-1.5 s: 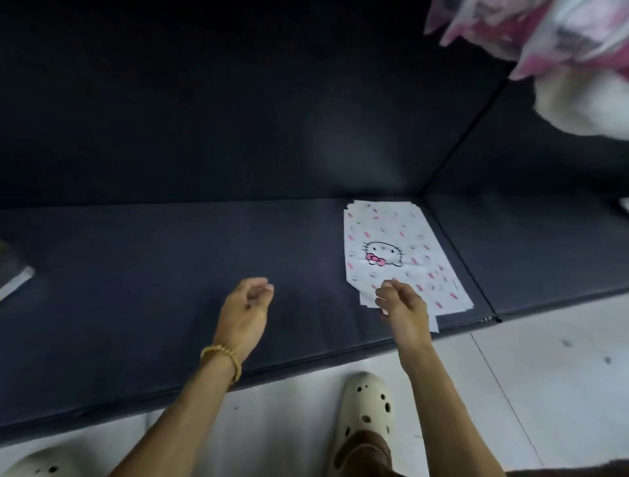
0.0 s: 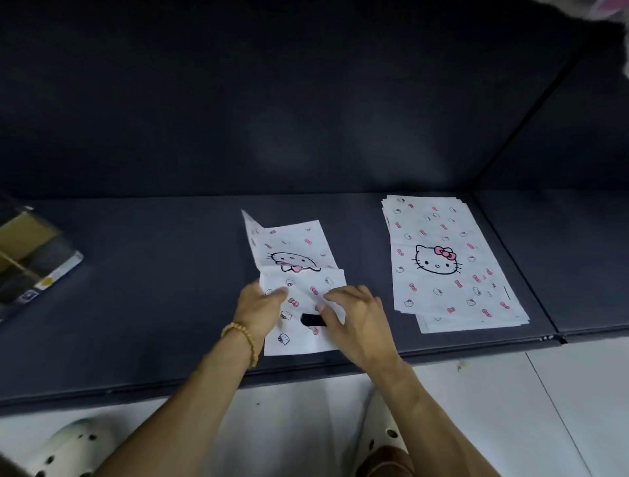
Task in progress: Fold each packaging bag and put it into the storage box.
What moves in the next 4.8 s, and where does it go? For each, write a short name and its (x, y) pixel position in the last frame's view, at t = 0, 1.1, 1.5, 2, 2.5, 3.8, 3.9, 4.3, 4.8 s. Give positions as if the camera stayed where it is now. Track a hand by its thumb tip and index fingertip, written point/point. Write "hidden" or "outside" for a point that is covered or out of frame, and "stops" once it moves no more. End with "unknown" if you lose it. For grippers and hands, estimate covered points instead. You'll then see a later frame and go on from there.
white Hello Kitty packaging bag: (298, 285) (223, 298) (228, 293) (228, 298) (229, 299) (225, 302) (224, 302) (222, 295) (230, 287)
left hand: (285, 290)/(289, 285) (204, 317)/(208, 312) (193, 310)/(190, 300) (190, 313)/(176, 303) (218, 327)/(229, 295) (223, 334)/(229, 311) (228, 340)/(230, 312) (205, 326)/(217, 304) (192, 284)/(188, 286)
right hand: (320, 303)/(322, 302) (275, 272)/(279, 274) (282, 309)/(296, 268) (282, 286)/(287, 301) (285, 291)/(286, 295) (268, 346)/(261, 342) (259, 343)/(258, 333) (260, 314)/(264, 314) (282, 266)/(287, 267)

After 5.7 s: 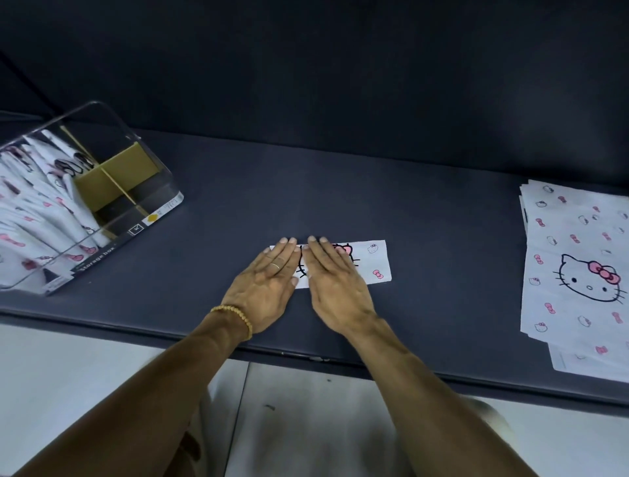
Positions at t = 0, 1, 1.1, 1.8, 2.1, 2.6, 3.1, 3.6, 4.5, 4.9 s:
white Hello Kitty packaging bag: (329, 264) (314, 302) (312, 310) (312, 301) (309, 295) (305, 294) (305, 302) (305, 304) (309, 302) (303, 298)
left hand: (292, 274)/(295, 243) (300, 378)/(290, 320) (296, 379)/(298, 330) (308, 335)/(310, 312) (298, 296)/(294, 305) (297, 288)/(282, 280) (303, 318)/(289, 298) (306, 322)/(280, 315) (296, 301)/(301, 267) (295, 282)/(292, 259)
right hand: (313, 272)/(307, 241) (337, 320)/(324, 298) (342, 321)/(321, 298) (334, 315)/(330, 320) (339, 290)/(338, 302) (335, 271)/(338, 278) (331, 281)/(332, 287) (327, 320)/(332, 293) (344, 304)/(342, 286) (328, 292)/(323, 298)

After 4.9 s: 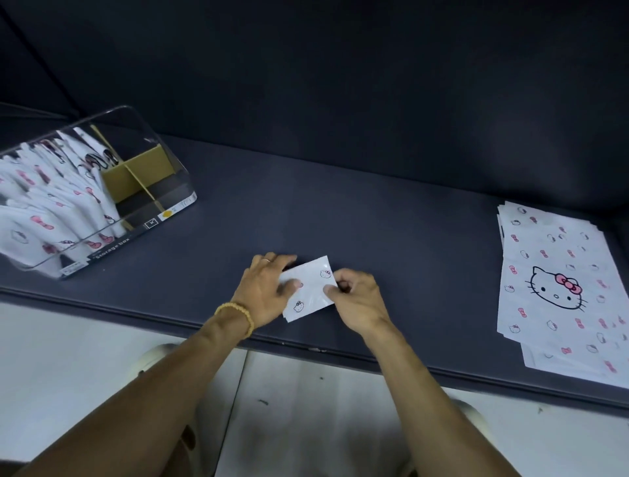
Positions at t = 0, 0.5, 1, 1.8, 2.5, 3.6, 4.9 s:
white Hello Kitty packaging bag: (308, 288) (254, 225) (91, 118) (70, 112) (60, 128) (43, 132) hidden
left hand: (297, 278)/(296, 257) (222, 231)/(230, 232) (78, 213)/(84, 210) (65, 198)/(79, 199) (67, 202)/(72, 199) (183, 236)/(185, 234) (472, 305)/(476, 303)
right hand: (328, 288)/(324, 292) (279, 223)/(274, 229) (136, 121)/(137, 133) (118, 115)/(111, 124) (94, 138)/(95, 144) (265, 205)/(258, 205) (555, 337)/(545, 338)

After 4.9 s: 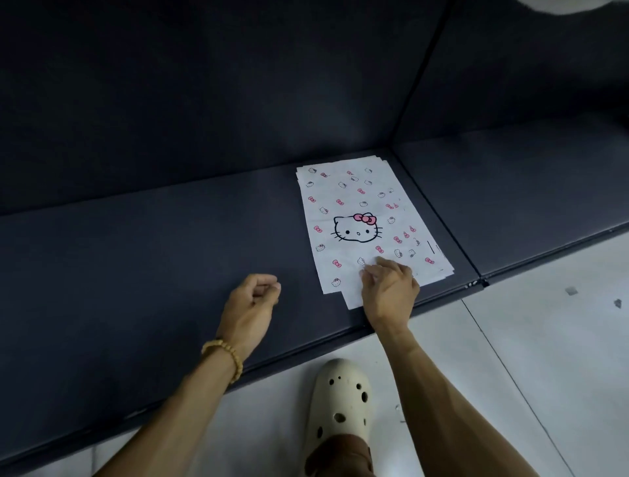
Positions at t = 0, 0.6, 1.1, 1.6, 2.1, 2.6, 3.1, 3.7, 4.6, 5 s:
white Hello Kitty packaging bag: (362, 226) (206, 275) (109, 314) (104, 321) (105, 338) (132, 329) (132, 331) (131, 333) (122, 341) (114, 323)
left hand: (275, 283)/(279, 279) (216, 309)/(229, 273) (121, 343)/(118, 357) (87, 345)/(90, 364) (95, 357)/(81, 385) (109, 334)/(95, 353) (138, 342)/(145, 304) (164, 355)/(138, 306) (137, 360)/(154, 330) (120, 338)/(132, 333)
right hand: (368, 271)/(365, 274) (250, 286)/(264, 293) (222, 310)/(227, 317) (194, 289)/(195, 301) (210, 301)/(222, 312) (225, 299)/(233, 309) (220, 295)/(230, 300) (157, 325)/(156, 297) (198, 368)/(195, 366) (193, 324)/(197, 316)

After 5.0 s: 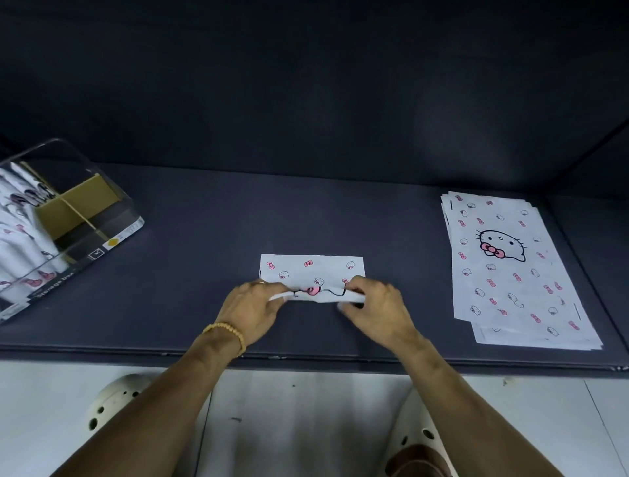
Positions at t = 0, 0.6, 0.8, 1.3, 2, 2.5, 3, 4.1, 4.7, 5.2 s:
white Hello Kitty packaging bag: (313, 279) (314, 275) (315, 275) (311, 276) (315, 277) (296, 304) (295, 311) (303, 290) (318, 284) (323, 282)
left hand: (284, 292)/(289, 291) (279, 264)/(269, 256) (272, 273)/(273, 251) (286, 279)/(287, 251) (284, 285)/(289, 260) (295, 365)/(289, 310) (291, 337)/(282, 337) (298, 305)/(302, 284) (305, 284)/(317, 257) (305, 280)/(313, 251)
right hand: (340, 301)/(344, 296) (353, 263)/(362, 271) (352, 264)/(359, 268) (315, 285)/(311, 259) (365, 291)/(364, 265) (327, 330)/(315, 311) (301, 340)/(303, 340) (325, 273)/(328, 272) (330, 293)/(328, 267) (342, 300)/(346, 274)

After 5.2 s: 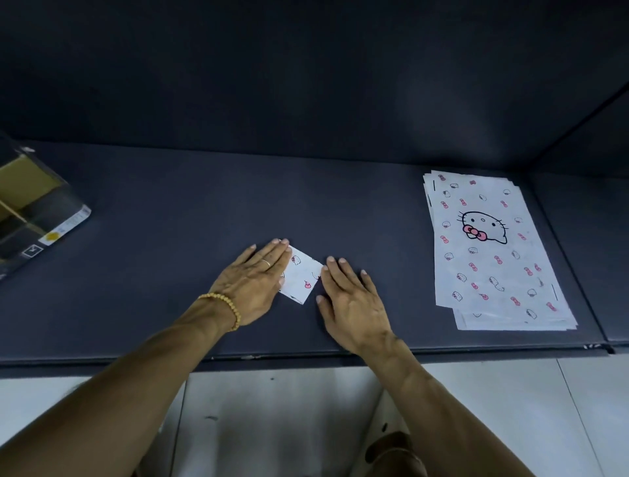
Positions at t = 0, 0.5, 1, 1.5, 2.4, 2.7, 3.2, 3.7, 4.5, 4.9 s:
white Hello Kitty packaging bag: (299, 273) (289, 283) (287, 286) (182, 256) outside outside outside outside outside hidden
left hand: (280, 272)/(288, 239) (294, 293)/(277, 252) (282, 274)/(278, 268) (191, 246)/(197, 248) outside outside outside outside (114, 262)/(114, 253) (322, 265)/(331, 261)
right hand: (320, 292)/(324, 263) (303, 278)/(307, 275) (301, 280)/(307, 279) (227, 238)/(221, 244) outside outside outside outside (263, 225)/(253, 221) (460, 293)/(456, 287)

